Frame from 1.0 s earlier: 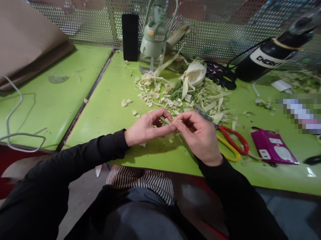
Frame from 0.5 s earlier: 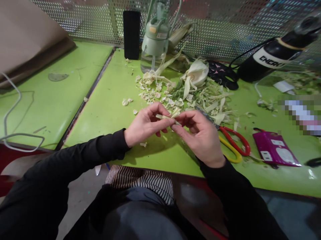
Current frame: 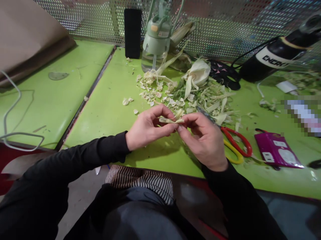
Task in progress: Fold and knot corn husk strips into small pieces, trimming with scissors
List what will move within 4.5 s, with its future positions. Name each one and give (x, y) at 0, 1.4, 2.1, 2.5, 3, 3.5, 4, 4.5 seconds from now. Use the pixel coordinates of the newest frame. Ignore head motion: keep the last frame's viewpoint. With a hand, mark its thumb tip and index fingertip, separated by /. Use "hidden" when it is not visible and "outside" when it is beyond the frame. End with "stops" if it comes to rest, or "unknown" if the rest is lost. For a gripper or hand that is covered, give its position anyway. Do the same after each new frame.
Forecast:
small folded corn husk piece: (175, 120) (183, 119) (179, 120) (179, 122) (174, 120) (169, 126) (170, 128) (170, 123)
left hand: (180, 127)/(170, 121) (166, 105)/(163, 109) (181, 125)/(176, 120) (180, 121)/(174, 121) (174, 123)/(169, 121) (170, 124)/(166, 122) (171, 127)/(167, 124) (171, 124)/(167, 123)
right hand: (178, 127)/(179, 124) (184, 117)/(183, 118) (180, 116)/(181, 117) (178, 118)/(178, 119) (172, 124)/(176, 117) (170, 127)/(172, 126) (171, 131)/(173, 130) (173, 126)/(173, 122)

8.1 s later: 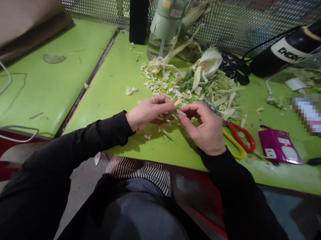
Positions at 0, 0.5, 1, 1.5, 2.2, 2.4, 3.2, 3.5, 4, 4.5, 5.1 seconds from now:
small folded corn husk piece: (176, 114) (177, 113) (178, 113) (177, 114) (180, 114) (179, 112) (177, 117) (177, 118) (171, 126) (167, 128) (156, 93)
left hand: (175, 108)/(171, 109) (176, 111)/(174, 111) (176, 113)/(175, 112) (173, 117)/(174, 116) (182, 117)/(178, 110) (182, 115)/(179, 108) (182, 117)/(176, 114) (183, 121)/(177, 116) (179, 128)/(173, 126) (171, 129)/(169, 127) (161, 92)/(156, 91)
right hand: (178, 115)/(180, 112) (178, 116)/(180, 113) (177, 115)/(182, 114) (177, 115)/(178, 111) (184, 111)/(185, 114) (183, 110)/(184, 113) (183, 113)/(182, 113) (184, 119)/(178, 115) (178, 129)/(172, 128) (192, 115)/(190, 113) (210, 100)/(215, 105)

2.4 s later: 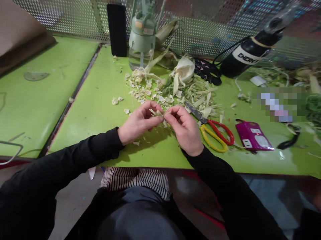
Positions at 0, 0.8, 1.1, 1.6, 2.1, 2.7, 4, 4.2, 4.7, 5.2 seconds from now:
small folded corn husk piece: (161, 116) (160, 121) (160, 122) (155, 129) (153, 132) (139, 101) (195, 75) (190, 88) (187, 85) (185, 96)
thin corn husk strip: hidden hidden hidden hidden hidden (184, 117) (212, 67) (207, 73) (208, 77) (208, 84)
left hand: (164, 119)/(160, 112) (165, 121)/(159, 118) (166, 123)/(160, 120) (162, 131)/(158, 129) (157, 132)/(155, 131) (143, 99)/(138, 99) (197, 73)/(195, 72) (194, 89)/(194, 87) (186, 88)/(184, 87) (185, 98)/(186, 95)
right hand: (164, 114)/(166, 116) (164, 117)/(164, 117) (166, 122)/(160, 119) (163, 131)/(157, 131) (173, 118)/(171, 116) (186, 103)/(191, 107) (235, 41)/(234, 47) (226, 54)/(224, 49) (216, 76)/(217, 67) (218, 72)/(217, 65)

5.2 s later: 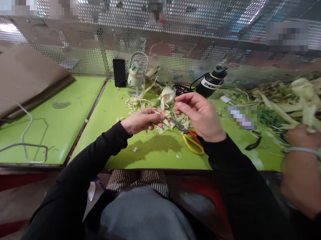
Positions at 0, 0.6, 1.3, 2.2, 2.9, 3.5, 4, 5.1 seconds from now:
small folded corn husk piece: (163, 116) (161, 118) (166, 125) (157, 121) (158, 124) (157, 121) (159, 121) (158, 124)
thin corn husk strip: (172, 110) (168, 119) (167, 128) (160, 125) (159, 126) (161, 120) (162, 122) (162, 125)
left hand: (164, 117)/(163, 116) (160, 117)/(160, 117) (167, 128)/(167, 121) (157, 117)/(152, 115) (157, 124)/(158, 123) (157, 117)/(153, 116) (159, 119)/(153, 118) (159, 120)/(154, 119)
right hand: (175, 105)/(175, 101) (172, 118)/(171, 120) (167, 119)/(166, 119) (162, 127)/(161, 129) (160, 128)/(157, 129) (164, 121)/(162, 121) (158, 123)/(158, 123) (161, 127)/(162, 129)

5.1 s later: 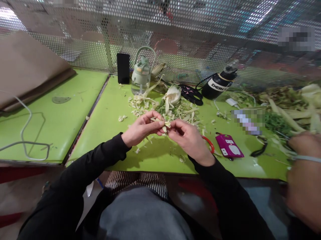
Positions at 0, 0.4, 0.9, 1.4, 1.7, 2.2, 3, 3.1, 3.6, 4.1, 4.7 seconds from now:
small folded corn husk piece: (165, 126) (165, 128) (165, 128) (165, 130) (163, 123) (158, 123) (160, 126) (163, 126) (169, 133) (161, 125) (158, 122)
thin corn husk strip: (168, 127) (168, 123) (172, 125) (169, 122) (167, 126) (161, 131) (161, 124) (164, 122) (166, 123) stops
left hand: (167, 123)/(160, 121) (170, 129)/(166, 122) (171, 128)/(170, 128) (171, 127)/(169, 129) (164, 119)/(164, 120) (161, 119)/(158, 118) (160, 124)/(159, 124) (163, 127)/(162, 124) (168, 134)/(173, 131) (157, 122)/(160, 123) (162, 120)/(160, 120)
right hand: (167, 130)/(167, 132) (167, 123)/(163, 118) (178, 116)/(178, 125) (176, 106)/(177, 118) (177, 118)/(177, 128) (166, 137)/(164, 141) (163, 125)/(160, 128) (165, 122)/(163, 124) (172, 118)/(174, 127) (189, 108)/(189, 121) (184, 111)/(187, 124)

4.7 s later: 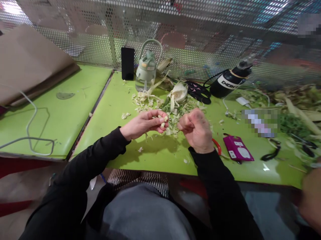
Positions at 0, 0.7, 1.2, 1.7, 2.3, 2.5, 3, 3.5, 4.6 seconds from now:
small folded corn husk piece: (163, 122) (165, 128) (166, 125) (167, 124) (158, 136) stops
left hand: (167, 119)/(165, 119) (168, 123)/(162, 124) (165, 120)/(160, 122) (166, 129)/(165, 129) (155, 134)/(155, 135) stops
right hand: (192, 111)/(194, 124) (183, 104)/(182, 99) (172, 126)/(174, 118) (170, 126)/(169, 127) (161, 136)/(160, 137) (159, 136)/(158, 136) (157, 133)/(159, 132) (157, 136)/(156, 136) (158, 132)/(158, 134)

